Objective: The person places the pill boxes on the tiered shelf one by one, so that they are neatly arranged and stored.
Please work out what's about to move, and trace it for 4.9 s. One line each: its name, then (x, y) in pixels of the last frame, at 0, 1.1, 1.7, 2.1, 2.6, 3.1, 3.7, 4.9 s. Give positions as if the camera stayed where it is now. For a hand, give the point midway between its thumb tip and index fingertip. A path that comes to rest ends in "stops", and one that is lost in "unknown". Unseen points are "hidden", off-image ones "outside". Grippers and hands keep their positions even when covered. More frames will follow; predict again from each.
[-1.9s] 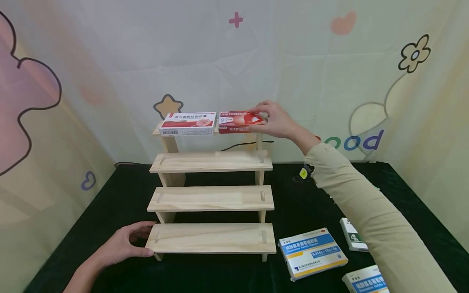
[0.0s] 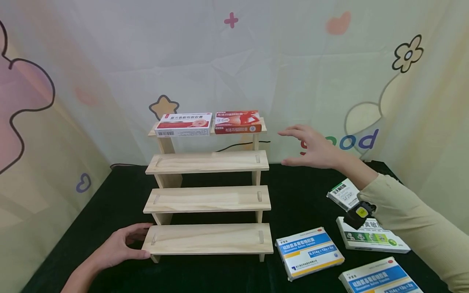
blue and white pill box with yellow stripe: (309, 253) (309, 253) (309, 253) (309, 253) (309, 253) (310, 253) (310, 252) (311, 234)
right hand: (280, 147) (296, 189) (303, 206) (308, 220) (310, 237) (311, 242) (310, 242) (312, 226)

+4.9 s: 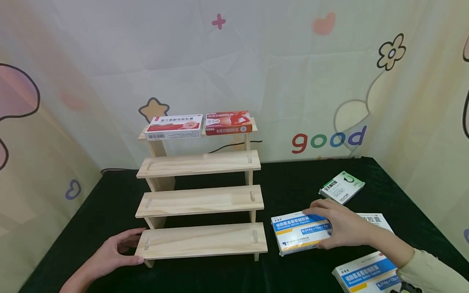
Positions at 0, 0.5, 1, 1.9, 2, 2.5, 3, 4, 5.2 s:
blue and white pill box with yellow stripe: (303, 231) (302, 222) (299, 212) (295, 203) (295, 200) (287, 190) (276, 185) (251, 177) (216, 165)
right hand: (305, 223) (305, 213) (302, 205) (299, 195) (300, 192) (293, 183) (282, 179) (259, 172) (227, 161)

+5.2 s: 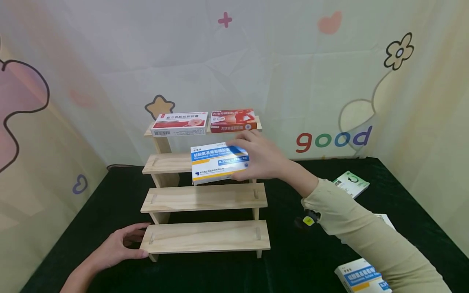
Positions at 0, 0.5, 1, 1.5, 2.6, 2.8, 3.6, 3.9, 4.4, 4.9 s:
blue and white pill box with yellow stripe: (221, 162) (213, 160) (199, 162) (190, 163) (182, 160) (180, 160) (176, 160) stops
right hand: (231, 159) (224, 158) (213, 160) (204, 161) (197, 158) (195, 158) (191, 158) stops

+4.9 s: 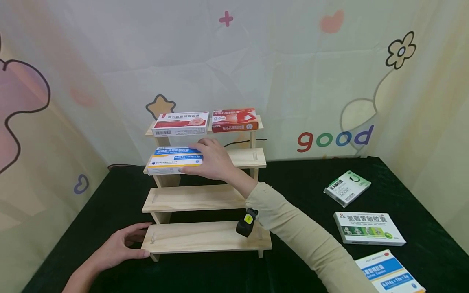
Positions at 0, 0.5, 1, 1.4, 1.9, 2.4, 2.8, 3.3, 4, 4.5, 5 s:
right hand: (192, 157) (193, 157) (200, 158) (213, 160) (235, 162) (266, 167) (286, 176) (308, 190) (336, 217) (351, 232) (363, 240)

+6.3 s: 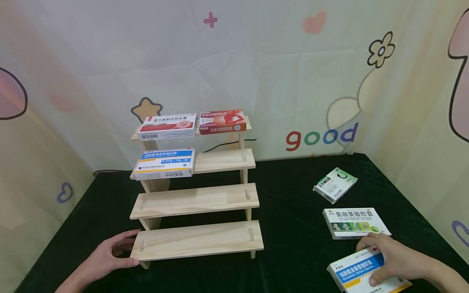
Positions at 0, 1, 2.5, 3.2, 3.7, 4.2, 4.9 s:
blue and white pill box with yellow stripe: (368, 272) (359, 271) (317, 217) (295, 200) (286, 187) (268, 177) (247, 160)
right hand: (355, 254) (347, 245) (315, 193) (301, 181) (293, 169) (278, 157) (261, 145)

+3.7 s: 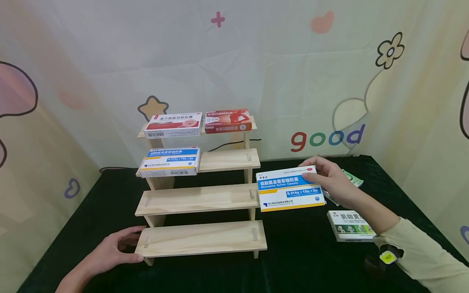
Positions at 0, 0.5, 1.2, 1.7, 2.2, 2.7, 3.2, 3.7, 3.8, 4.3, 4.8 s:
blue and white pill box with yellow stripe: (291, 188) (273, 177) (252, 160) (244, 156) (237, 157) (233, 156) stops
right hand: (298, 169) (283, 158) (266, 145) (258, 141) (252, 142) (249, 142) stops

